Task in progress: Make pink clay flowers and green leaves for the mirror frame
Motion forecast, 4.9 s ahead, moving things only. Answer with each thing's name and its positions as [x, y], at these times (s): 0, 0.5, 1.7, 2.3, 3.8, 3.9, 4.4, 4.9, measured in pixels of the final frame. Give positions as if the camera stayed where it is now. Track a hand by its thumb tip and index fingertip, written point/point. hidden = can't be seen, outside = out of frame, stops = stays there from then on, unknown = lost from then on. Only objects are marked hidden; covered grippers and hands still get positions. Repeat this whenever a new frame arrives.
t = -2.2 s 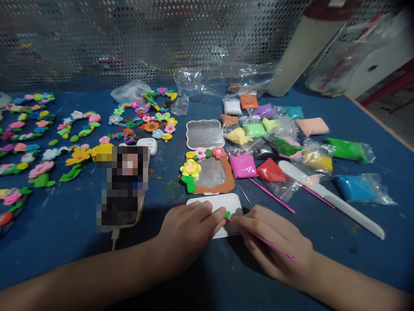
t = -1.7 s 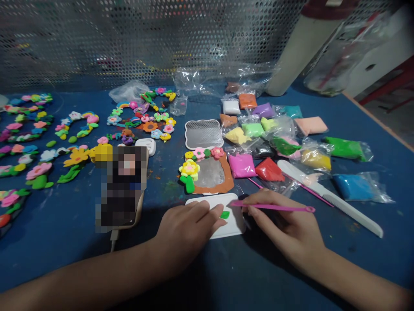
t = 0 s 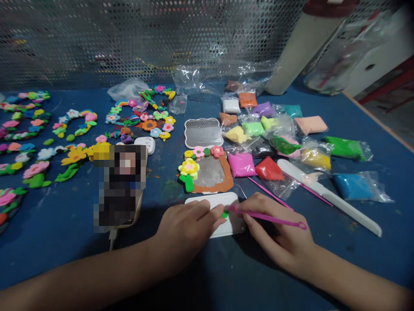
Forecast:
pink plastic sculpting knife: [267, 217] [262, 222] [280, 219] hidden [263, 220] stops
small green clay leaf: [225, 214] [225, 214] [225, 214] [225, 217] [224, 202] [224, 201] [214, 135] [203, 140]
left hand: [222, 218]/[222, 210] [221, 217]/[220, 211] [221, 220]/[220, 207] [220, 221]/[213, 222] [217, 203]/[216, 211] [216, 203]/[215, 211] [210, 199]/[210, 212] [213, 198]/[214, 212]
right hand: [250, 219]/[234, 212] [245, 223]/[228, 216] [262, 211]/[248, 207] [240, 222]/[225, 207] [226, 209]/[223, 196] [225, 206]/[223, 200] [216, 136]/[213, 135] [209, 139]/[206, 142]

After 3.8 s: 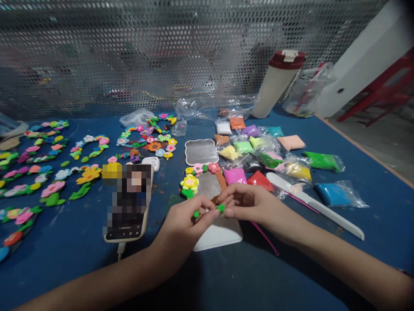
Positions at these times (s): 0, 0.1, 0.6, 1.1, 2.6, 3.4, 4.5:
small green clay leaf: [221, 208] [220, 208] [210, 155] [202, 160] [206, 165] stops
left hand: [215, 211]/[215, 218] [215, 211]/[214, 218] [210, 207]/[210, 220] [212, 207]/[213, 220] [212, 212]/[213, 223] [194, 206]/[205, 206] [208, 172]/[200, 165]
right hand: [222, 214]/[219, 204] [222, 211]/[220, 207] [212, 155]/[210, 155] [207, 158]/[204, 160] [207, 161]/[207, 164] [209, 136]/[205, 142] [213, 160]/[208, 164]

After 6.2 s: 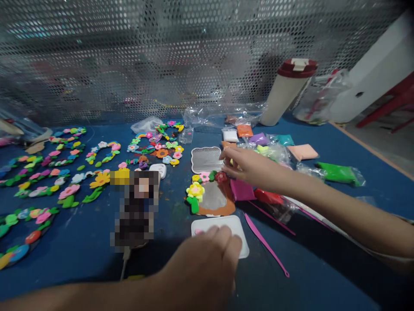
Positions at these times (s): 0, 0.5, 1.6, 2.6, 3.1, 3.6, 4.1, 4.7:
green clay lump: hidden [238, 291] [228, 247] [211, 243] [217, 250] [219, 258] hidden hidden
small green clay leaf: hidden hidden [249, 241] [242, 247] [241, 237] [240, 228] [238, 231] [232, 232]
left hand: [226, 254]/[230, 250] [245, 307]/[246, 295] [229, 247]/[227, 259] [227, 244]/[226, 265] [234, 256]/[229, 266] [235, 260]/[236, 281] [234, 264]/[238, 286] [234, 264]/[238, 288]
right hand: [223, 169]/[221, 165] [252, 225]/[248, 230] [252, 244]/[251, 250] [243, 251]/[244, 257] [243, 225]/[242, 228] [237, 233]/[236, 234] [234, 234]/[234, 233] [230, 238]/[230, 237]

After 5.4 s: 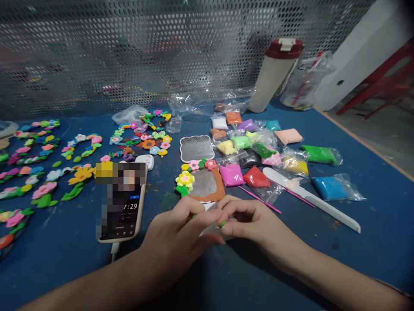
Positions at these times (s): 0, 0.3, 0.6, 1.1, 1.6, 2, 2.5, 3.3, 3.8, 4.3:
green clay lump: [193, 217] [194, 228] [192, 224] [185, 219] [184, 218] [183, 220] [182, 219] [182, 216] [196, 222] hidden
small green clay leaf: [223, 225] [222, 226] [222, 228] [220, 223] [217, 220] [218, 220] [218, 219] [215, 215] [215, 220] [213, 217]
left hand: [219, 233]/[223, 214] [218, 228]/[213, 235] [217, 219]/[199, 237] [215, 219]/[213, 229] [209, 217]/[211, 223] [209, 219]/[214, 218] [209, 219]/[214, 223] [208, 216]/[210, 215] [212, 222]/[211, 221] [216, 230]/[208, 217]
right hand: [220, 231]/[221, 227] [219, 239]/[218, 234] [221, 238]/[216, 229] [219, 227]/[214, 224] [220, 224]/[212, 217] [227, 225]/[215, 217] [231, 222]/[220, 217] [229, 217]/[220, 205] [245, 201]/[235, 194] [245, 213]/[228, 210]

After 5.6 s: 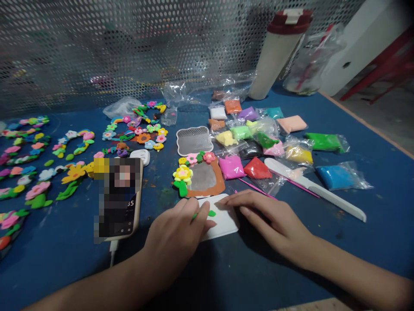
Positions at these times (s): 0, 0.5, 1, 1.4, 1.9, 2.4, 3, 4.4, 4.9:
pink plastic sculpting knife: [259, 219] [259, 219] [259, 219] [259, 219] [259, 219] [254, 213] [249, 209] [246, 205] [251, 188]
green clay lump: [194, 217] [201, 218] hidden hidden hidden hidden hidden [188, 218] [185, 213]
left hand: [212, 222]/[208, 206] [220, 218]/[215, 207] [207, 223]/[208, 211] [207, 225]/[209, 214] [205, 222]/[204, 221] [210, 228]/[212, 218] [214, 229]/[218, 213] [209, 222]/[208, 212] [203, 219]/[200, 210]
right hand: [245, 211]/[227, 208] [253, 202]/[240, 202] [241, 230]/[214, 221] [234, 222]/[215, 218] [236, 237]/[216, 229] [234, 227]/[212, 215] [253, 209]/[253, 209] [254, 206]/[252, 209] [251, 189]/[253, 195]

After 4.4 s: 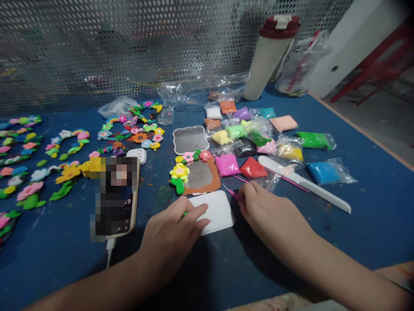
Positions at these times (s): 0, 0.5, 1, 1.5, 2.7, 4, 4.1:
pink plastic sculpting knife: [241, 200] [245, 184] [236, 203] [230, 205] [230, 205] [225, 201] [224, 200]
left hand: [205, 216]/[204, 208] [199, 214]/[196, 206] [199, 216]/[192, 211] [202, 217]/[185, 226] [198, 215]/[195, 205] stops
right hand: [248, 201]/[246, 204] [245, 185]/[247, 191] [225, 200]/[219, 205] [214, 208]/[211, 212] stops

